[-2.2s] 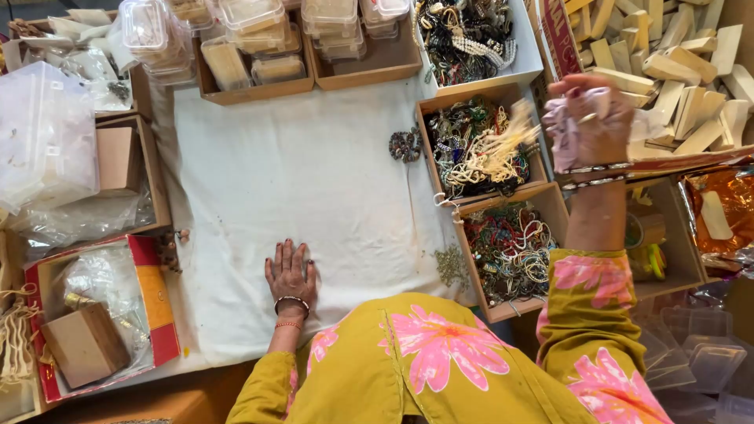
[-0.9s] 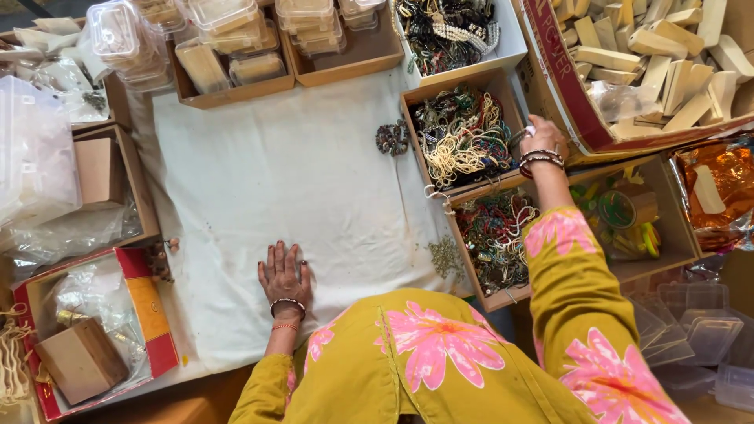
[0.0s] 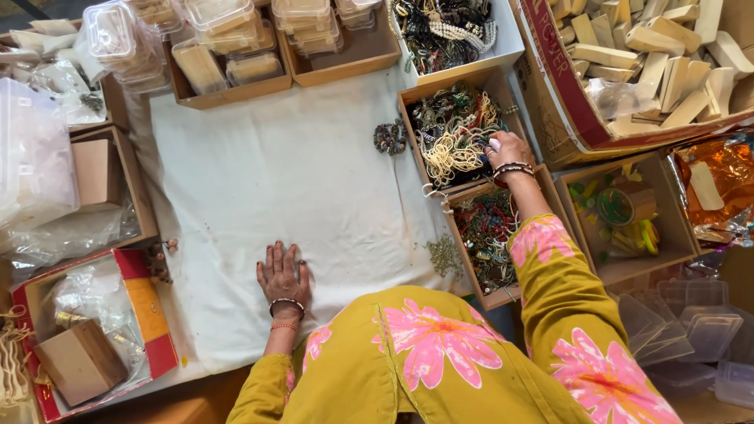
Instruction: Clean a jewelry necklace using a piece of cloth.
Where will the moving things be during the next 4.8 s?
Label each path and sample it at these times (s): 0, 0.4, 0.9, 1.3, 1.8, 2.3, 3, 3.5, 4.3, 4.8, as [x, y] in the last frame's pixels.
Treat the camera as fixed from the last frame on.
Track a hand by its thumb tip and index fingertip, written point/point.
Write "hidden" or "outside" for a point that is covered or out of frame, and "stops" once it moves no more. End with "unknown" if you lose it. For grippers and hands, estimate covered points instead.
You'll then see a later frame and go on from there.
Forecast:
pink cloth: [494, 145] [538, 114] [545, 92] [519, 159] [501, 203] [535, 193] [532, 204] [483, 236] [547, 202] [504, 225]
right hand: [487, 149]/[492, 139] [547, 84]/[541, 88] [532, 67]/[532, 73] [512, 158]/[511, 158] [487, 206]/[490, 205] [517, 201]/[533, 188] [529, 213]/[537, 203] [475, 240]/[490, 236] [539, 185]/[533, 182] [497, 233]/[508, 220]

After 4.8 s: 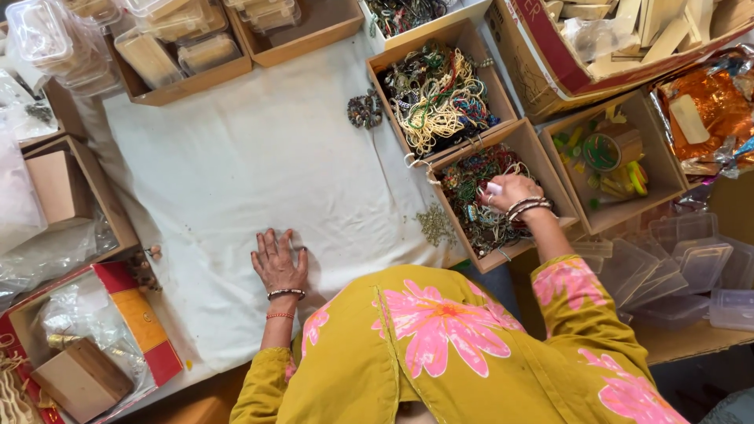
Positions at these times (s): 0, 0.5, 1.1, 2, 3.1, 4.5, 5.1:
pink cloth: [491, 190] [551, 154] [498, 197] [544, 163] [526, 167] [392, 190] [374, 239]
dark beaded necklace: hidden hidden hidden hidden [488, 175] [315, 209] [330, 196]
left hand: [301, 252]/[288, 231] [302, 252]/[288, 232] [303, 251]/[289, 231] [304, 252]/[290, 232] [303, 252]/[288, 232] [258, 253]/[252, 239] [282, 235]/[277, 219]
right hand: [485, 199]/[494, 184] [540, 153]/[544, 148] [491, 203]/[496, 190] [530, 155]/[530, 155] [510, 160]/[507, 158] [380, 186]/[379, 179] [368, 239]/[366, 214]

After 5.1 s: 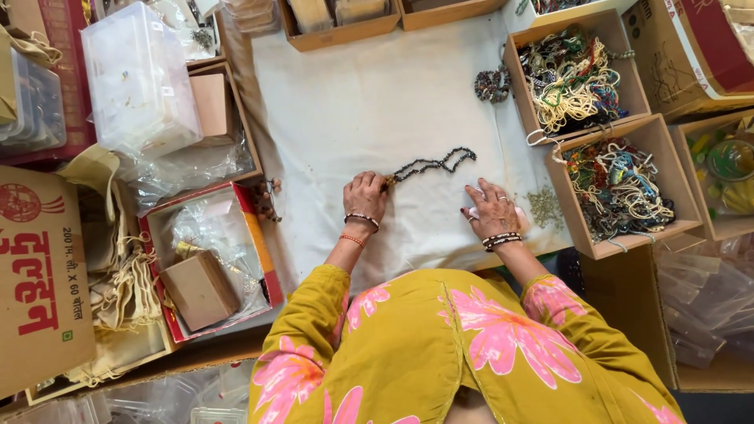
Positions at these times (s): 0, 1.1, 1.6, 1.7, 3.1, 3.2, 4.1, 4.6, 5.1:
pink cloth: [471, 213] [429, 212] [432, 217] [431, 224] [521, 186] [481, 202] [434, 202] [498, 168] [457, 192]
dark beaded necklace: [431, 165] [408, 204] [401, 212] [395, 215] [427, 208] [427, 208] [420, 212] [462, 159] [425, 195]
left hand: [384, 194]/[382, 177] [377, 199]/[379, 187] [389, 196]/[390, 200] [379, 189]/[381, 192] [411, 216]/[414, 200] [407, 213]/[410, 206] [418, 203]/[430, 203] [381, 196]/[386, 193] [431, 206]/[430, 200]
right hand: [464, 212]/[468, 187] [413, 210]/[405, 205] [415, 223]/[417, 215] [412, 234]/[412, 225] [512, 181]/[516, 173] [471, 200]/[475, 190] [420, 198]/[420, 202] [484, 151]/[485, 154] [441, 185]/[440, 191]

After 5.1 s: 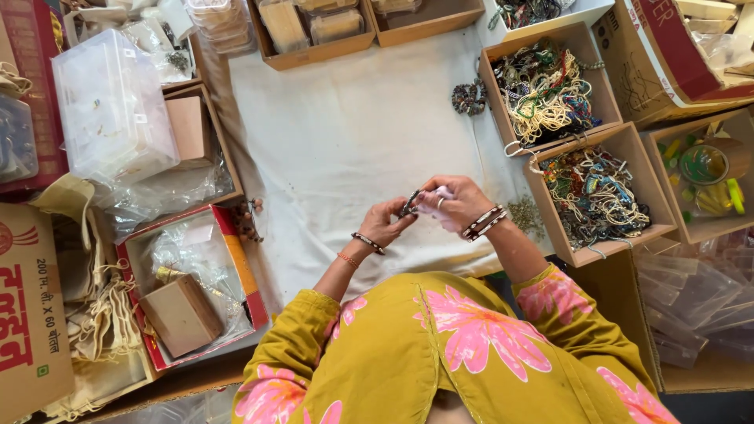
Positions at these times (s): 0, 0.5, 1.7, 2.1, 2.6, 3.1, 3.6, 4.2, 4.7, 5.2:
pink cloth: [438, 203] [454, 186] [433, 166] [419, 180] [406, 184] [458, 157] [427, 178] [395, 184] [455, 159] [459, 160]
dark beaded necklace: [408, 206] [413, 197] [405, 200] [403, 198] [432, 182] [412, 188] [407, 189] [425, 182] [414, 189] [415, 185]
left hand: [414, 217]/[413, 211] [376, 219]/[378, 197] [391, 241]/[388, 210] [385, 232]/[388, 209] [384, 228]/[380, 207] stops
right hand: [422, 197]/[422, 202] [443, 185]/[456, 165] [429, 170]/[425, 158] [437, 192]/[419, 171] [390, 208]/[380, 194] [460, 165]/[453, 153] [437, 191]/[419, 175] [396, 202]/[379, 191] [455, 167]/[450, 153] [467, 176]/[456, 157]

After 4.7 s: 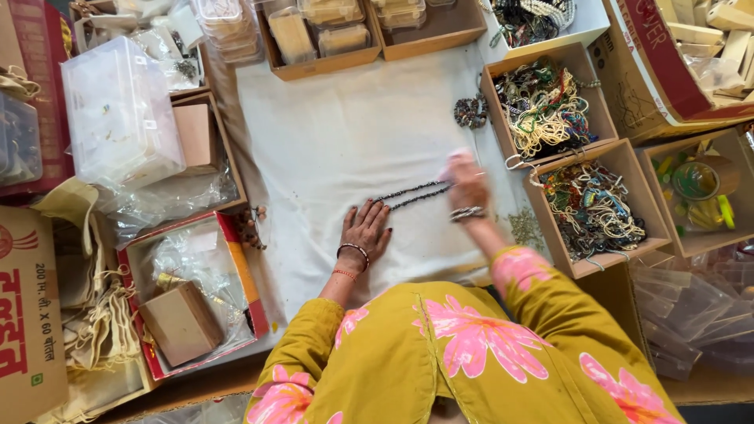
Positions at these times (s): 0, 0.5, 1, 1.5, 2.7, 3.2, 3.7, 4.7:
pink cloth: [457, 165] [461, 166] [400, 193] [423, 174] [442, 171] [384, 188] [438, 156] [489, 178]
dark beaded necklace: [417, 193] [418, 190] [427, 187] [406, 195] [408, 191] [427, 180] [406, 194] [417, 194]
left hand: [387, 230]/[386, 206] [386, 230]/[385, 206] [387, 231]/[385, 207] [386, 230]/[384, 206] [384, 230]/[383, 207] [384, 231]/[382, 210] [385, 230]/[384, 207] [400, 225]/[398, 222]
right hand: [458, 172]/[453, 159] [469, 182]/[458, 163] [411, 207]/[397, 193] [431, 188]/[418, 171] [453, 181]/[435, 167] [400, 210]/[383, 194] [438, 168]/[439, 149] [426, 215]/[429, 193]

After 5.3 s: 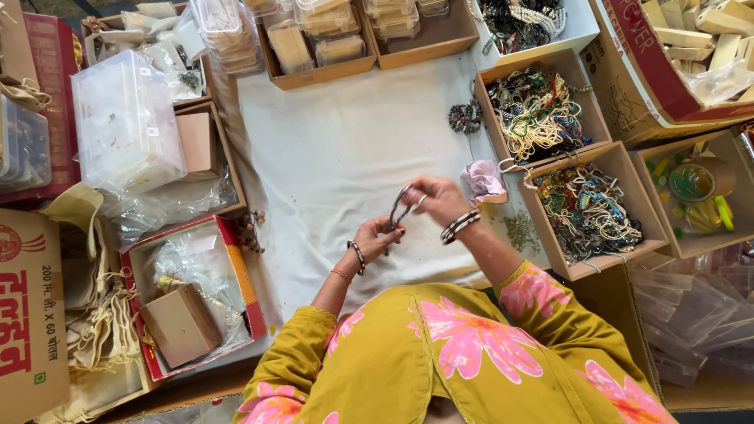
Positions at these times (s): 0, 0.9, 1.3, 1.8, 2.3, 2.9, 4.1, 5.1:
pink cloth: [484, 181] [389, 194] [449, 158] [389, 191] [433, 162] [428, 165] [388, 189] [450, 161]
dark beaded necklace: [398, 210] [426, 175] [413, 192] [423, 185] [410, 195] [407, 197] [425, 188] [460, 173]
left hand: [402, 233]/[402, 232] [384, 240]/[381, 219] [382, 238]/[380, 218] [380, 239]/[380, 220] [381, 232]/[384, 208] [381, 228]/[384, 212] [375, 224]/[378, 211] [376, 224]/[378, 212]
right hand: [407, 194]/[404, 195] [398, 213]/[379, 200] [468, 173]/[448, 160] [413, 207]/[387, 196] [449, 183]/[438, 167] [447, 182]/[430, 166] [407, 213]/[394, 202] [462, 182]/[455, 167]

